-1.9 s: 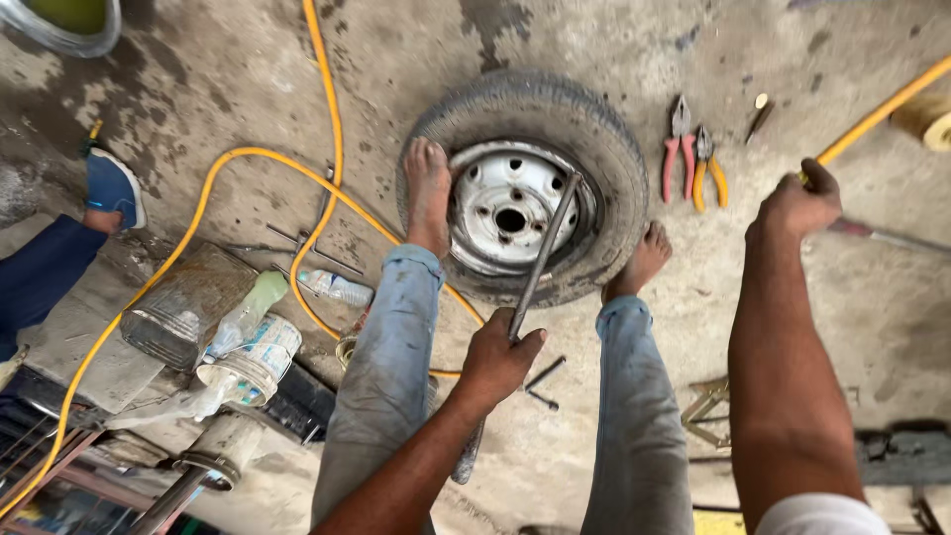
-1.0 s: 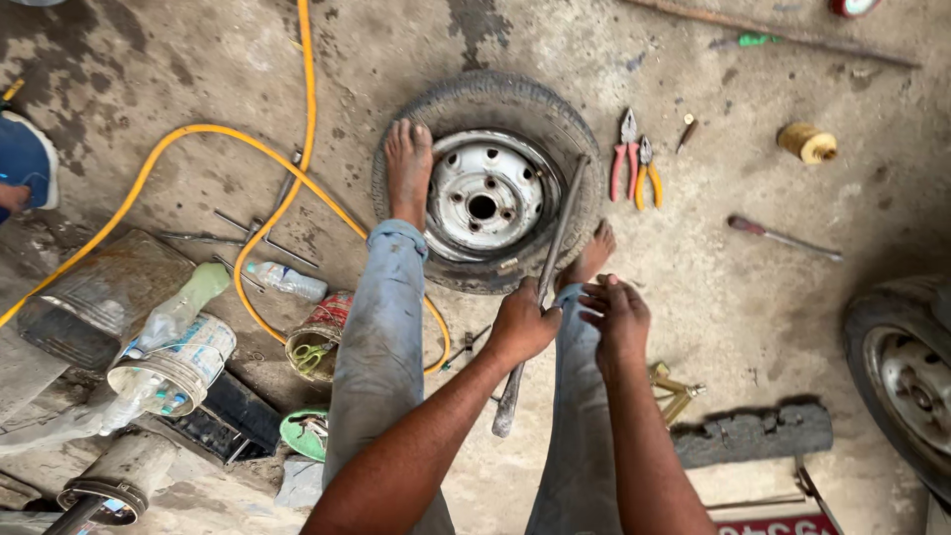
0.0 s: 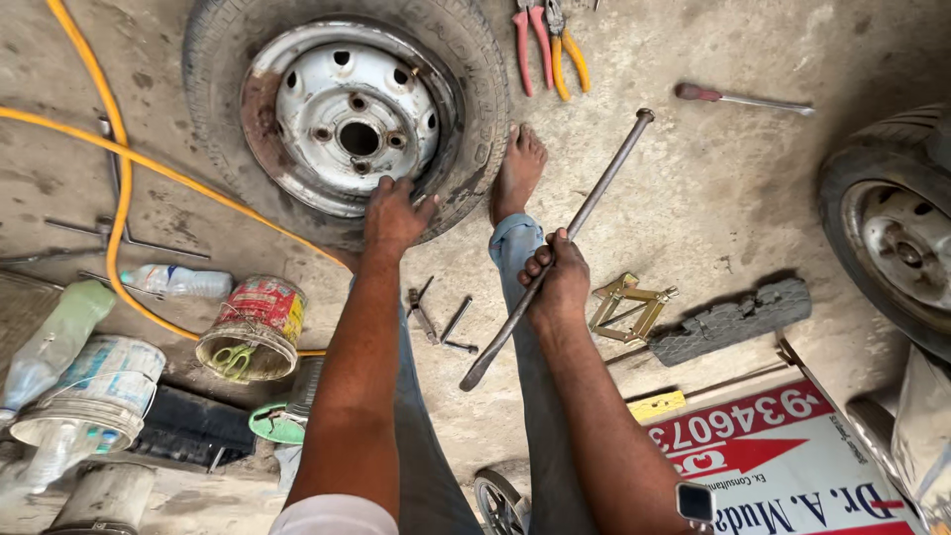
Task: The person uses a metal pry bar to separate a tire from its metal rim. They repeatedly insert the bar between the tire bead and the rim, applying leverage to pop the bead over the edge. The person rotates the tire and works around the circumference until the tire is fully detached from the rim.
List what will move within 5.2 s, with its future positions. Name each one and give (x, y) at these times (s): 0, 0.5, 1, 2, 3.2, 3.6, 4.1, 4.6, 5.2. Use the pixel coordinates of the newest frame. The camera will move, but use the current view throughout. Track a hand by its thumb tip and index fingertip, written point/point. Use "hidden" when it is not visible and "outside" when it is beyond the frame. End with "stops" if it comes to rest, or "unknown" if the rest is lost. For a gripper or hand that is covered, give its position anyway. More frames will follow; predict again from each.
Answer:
car tire on steel rim: (354, 125) (356, 104) (317, 13) (344, 30) stops
metal pry bar: (562, 245) (583, 233) (546, 259) outside (938, 440) (784, 491) (746, 432) outside (840, 284)
left hand: (439, 195)/(413, 173) (440, 219)/(402, 179) outside (238, 473)/(224, 452) outside outside outside (155, 491)/(143, 454) outside/(23, 523)
right hand: (568, 229)/(555, 238) (580, 209)/(568, 219) (546, 227)/(538, 234) outside outside outside (755, 523)/(758, 524) outside (892, 463)/(891, 437)

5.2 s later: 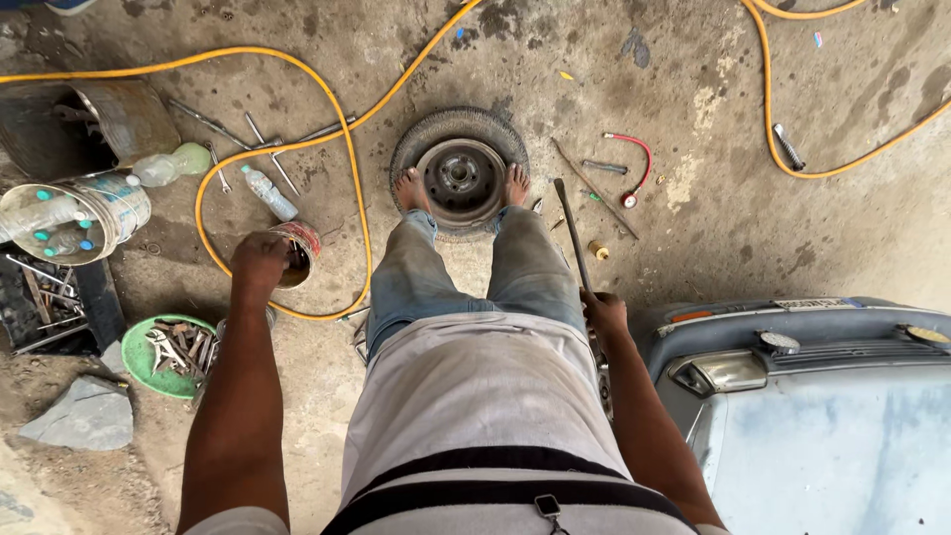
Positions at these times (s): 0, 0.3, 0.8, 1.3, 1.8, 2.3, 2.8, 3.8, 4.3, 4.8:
metal pry bar: (580, 256) (575, 237) (599, 202) (598, 210) (573, 235) (584, 230) (600, 204) (569, 258) (553, 307) (539, 304)
left hand: (286, 237)/(280, 236) (296, 267)/(291, 269) (355, 285)/(345, 282) (318, 279)/(315, 274) (334, 344)/(327, 347) (340, 271)/(335, 266) (327, 262)/(329, 262) (320, 249)/(313, 246) (343, 209)/(336, 200) (306, 128)/(300, 123)
right hand: (579, 288)/(580, 301) (579, 270)/(583, 283) (598, 232)/(615, 253) (596, 233)/(607, 249) (583, 272)/(594, 288) (590, 248)/(600, 266) (596, 242)/(609, 266) (568, 289)/(570, 304) (547, 328)/(548, 347) (533, 320)/(531, 340)

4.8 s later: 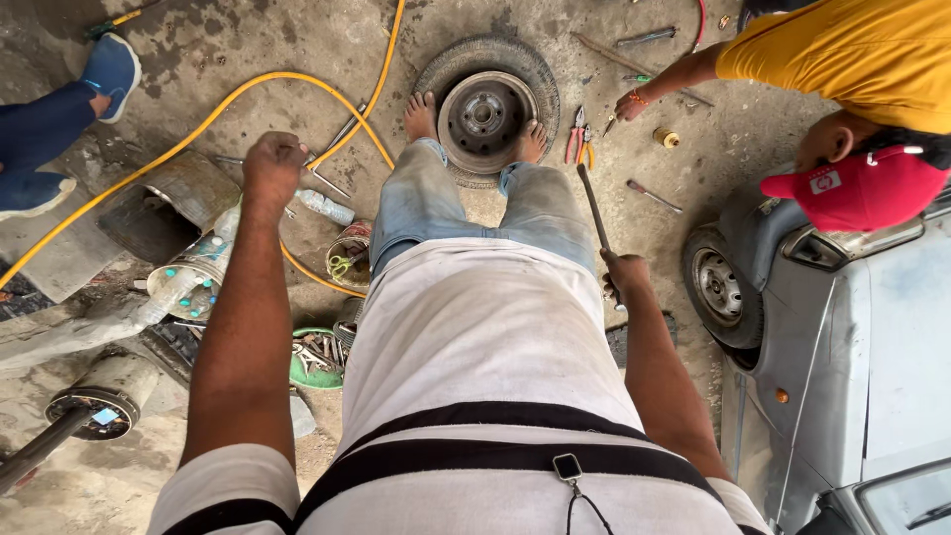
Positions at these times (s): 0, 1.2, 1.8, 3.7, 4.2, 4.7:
car tire on steel rim: (483, 110) (483, 110) (483, 110) (443, 117) (473, 114) (485, 129)
metal pry bar: (600, 232) (627, 254) (618, 198) (556, 100) (572, 115) (567, 134)
left hand: (302, 149)/(296, 146) (385, 229)/(374, 223) (399, 159)/(391, 152) (472, 79)/(480, 80) (454, 119)/(470, 116) (434, 166)/(456, 161)
right hand: (599, 250)/(605, 272) (620, 261)/(632, 280) (626, 228)/(628, 240) (556, 128)/(555, 136) (563, 150)/(563, 149) (565, 151)/(560, 161)

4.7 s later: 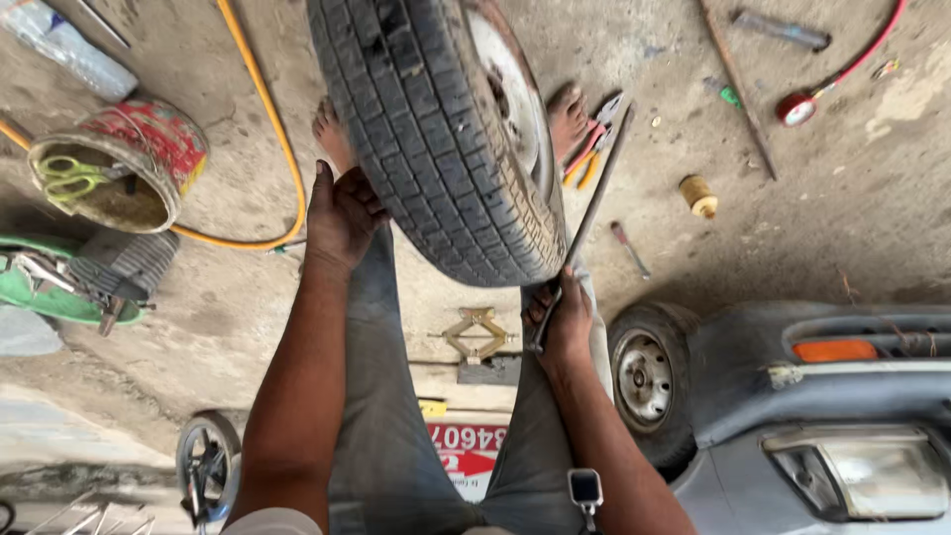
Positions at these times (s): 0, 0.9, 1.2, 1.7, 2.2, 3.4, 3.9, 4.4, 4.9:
car tire on steel rim: (443, 126) (305, 85) (382, 90) (437, 53) (437, 53) (422, 36) (437, 51) stops
metal pry bar: (584, 230) (543, 220) (545, 219) (554, 226) (565, 207) (583, 130) (590, 123) (572, 124) (590, 106)
left hand: (318, 155)/(369, 151) (194, 187)/(230, 140) (336, 206)/(372, 165) (447, 190)/(458, 192) (289, 91)/(292, 86) outside outside outside outside
right hand: (567, 259)/(550, 274) (525, 255)/(520, 269) (524, 264)/(521, 268) (515, 292)/(515, 292) (571, 308)/(582, 280) (631, 216)/(641, 194) (634, 192)/(643, 169) (607, 195)/(620, 178) (643, 171)/(651, 163)

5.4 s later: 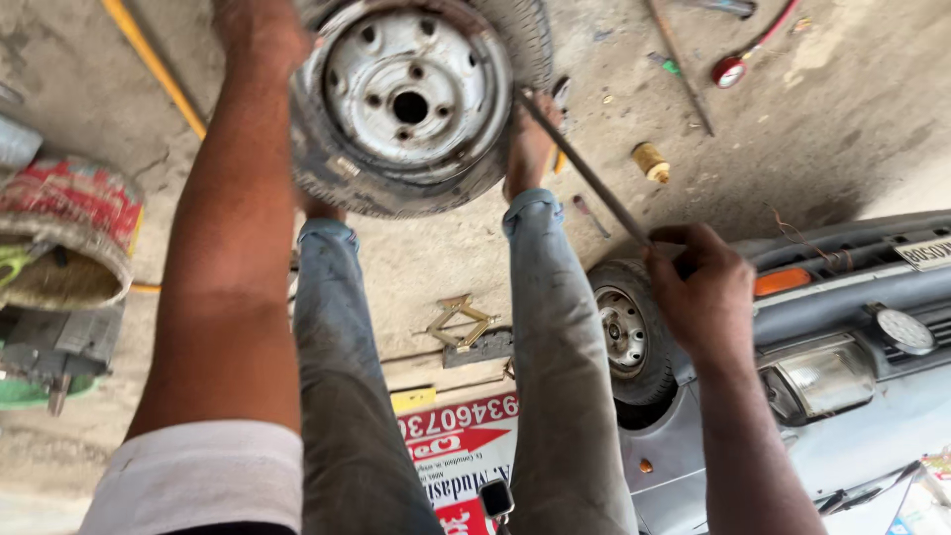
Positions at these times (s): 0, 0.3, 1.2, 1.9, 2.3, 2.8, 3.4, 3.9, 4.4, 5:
car tire on steel rim: (409, 97) (374, 100) (370, 74) (366, 66) (365, 62) (355, 64) (382, 78) (404, 80) stops
metal pry bar: (594, 181) (619, 205) (641, 202) (632, 197) (629, 192) (612, 185) (614, 205) (588, 184) (472, 167) (463, 107)
left hand: (314, 51)/outside (359, 186)/(350, 150) (351, 195)/(342, 173) (366, 175)/(358, 157) (360, 171)/(361, 162) (340, 177)/(341, 169) (366, 181)/(364, 171) (286, 11)/outside (285, 31)/outside (285, 34)/(238, 23)
right hand: (649, 250)/(657, 239) (655, 258)/(666, 242) (666, 260)/(678, 249) (652, 260)/(667, 248) (642, 256)/(660, 242) (622, 247)/(640, 235) (653, 280)/(666, 262) (622, 292)/(629, 300) (556, 219)/(574, 221) (541, 129)/(559, 118)

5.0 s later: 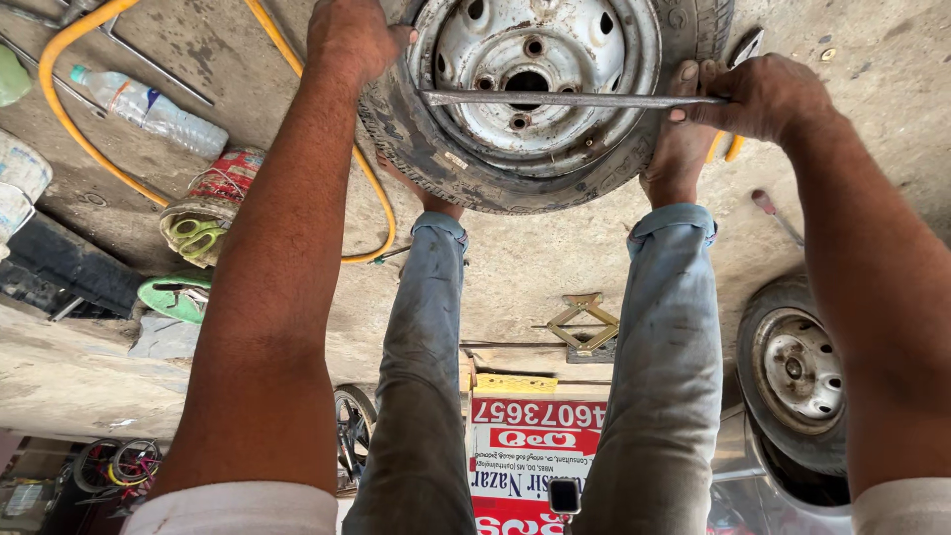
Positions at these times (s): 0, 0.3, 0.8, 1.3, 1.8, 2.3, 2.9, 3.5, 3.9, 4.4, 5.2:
car tire on steel rim: (528, 77) (521, 97) (519, 113) (509, 96) (514, 98) (505, 97) (506, 85) (509, 79) (481, 96) stops
metal pry bar: (587, 100) (572, 152) (583, 191) (569, 215) (523, 254) (487, 269) (513, 231) (600, 171) (533, 234) (448, 294) (435, 289)
left hand: (410, 38)/(373, 29) (409, 48)/(357, 8) (410, 72)/outside (409, 57)/outside (407, 59)/outside (408, 66)/outside (422, 52)/outside (440, 74)/(380, 26) (535, 192)/(523, 185) (475, 255)/(466, 260) (465, 253)/(461, 254)
right hand: (675, 129)/(705, 113) (645, 187)/(676, 192) (690, 236)/(671, 232) (671, 278)/(645, 279) (591, 337)/(569, 339) (535, 356)/(523, 363) (579, 318)/(560, 320) (699, 207)/(687, 208) (596, 285)/(574, 305) (463, 363)/(449, 377) (400, 371)/(399, 379)

